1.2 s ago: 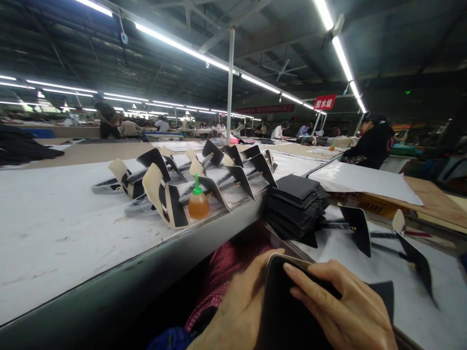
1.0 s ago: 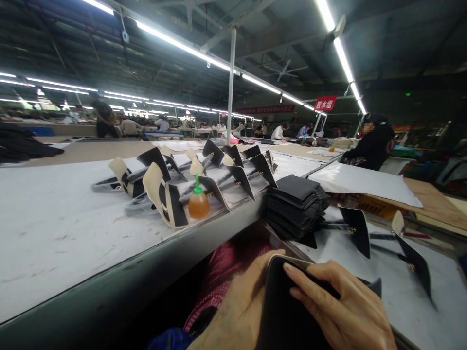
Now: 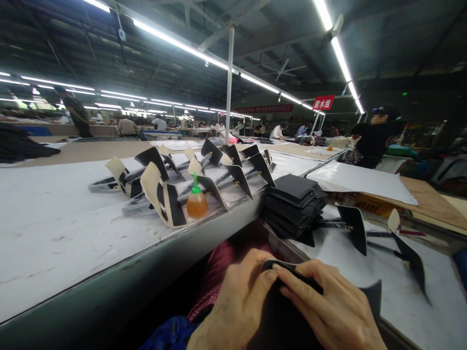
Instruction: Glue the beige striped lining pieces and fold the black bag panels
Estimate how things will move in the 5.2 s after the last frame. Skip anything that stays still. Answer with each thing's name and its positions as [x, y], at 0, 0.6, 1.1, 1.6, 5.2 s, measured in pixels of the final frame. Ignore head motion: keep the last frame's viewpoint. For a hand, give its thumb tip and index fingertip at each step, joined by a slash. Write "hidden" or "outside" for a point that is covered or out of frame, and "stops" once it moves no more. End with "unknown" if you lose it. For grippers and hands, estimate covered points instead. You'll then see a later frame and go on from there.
beige striped bag panel with black outer face and handle: [283, 264] [290, 273] [285, 271] [288, 296] [293, 253]
plain black bag panel: [292, 313] [297, 317] [296, 305] [327, 317] [309, 284]
left hand: [267, 271]/[275, 267] [259, 278]/[262, 268] [251, 284]/[263, 273] unknown
right hand: [292, 279]/[276, 265] [309, 273]/[309, 267] [314, 266]/[317, 261] [312, 262]/[297, 259] [359, 264]/[369, 264]

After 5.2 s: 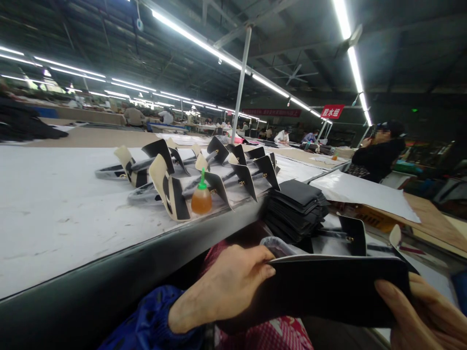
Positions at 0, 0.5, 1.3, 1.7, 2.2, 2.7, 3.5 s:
beige striped bag panel with black outer face and handle: [299, 258] [317, 261] [321, 266] [320, 264] [337, 268] [351, 279] [357, 272]
plain black bag panel: [314, 290] [304, 303] [312, 300] [312, 299] [321, 304] [329, 305] [343, 310]
left hand: [272, 267]/[278, 278] [284, 292]/[302, 282] [278, 280]/[301, 280] [292, 277]/[306, 273] [293, 266]/[308, 264] [308, 272]/[331, 291] [320, 274]/[350, 276]
right hand: [366, 275]/[376, 276] [359, 271]/[360, 271] [368, 269]/[369, 277] [376, 278]/[384, 291] [388, 288]/[398, 303] [404, 287]/[413, 305] [394, 287]/[404, 307]

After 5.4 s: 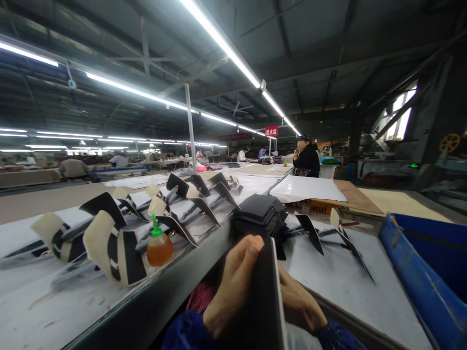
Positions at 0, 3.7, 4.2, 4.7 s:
beige striped bag panel with black outer face and handle: [278, 297] [215, 288] [213, 325] [215, 319]
right hand: [254, 272]/[251, 281] [252, 238]/[248, 258] [197, 304]/[212, 293] [229, 293]/[237, 271]

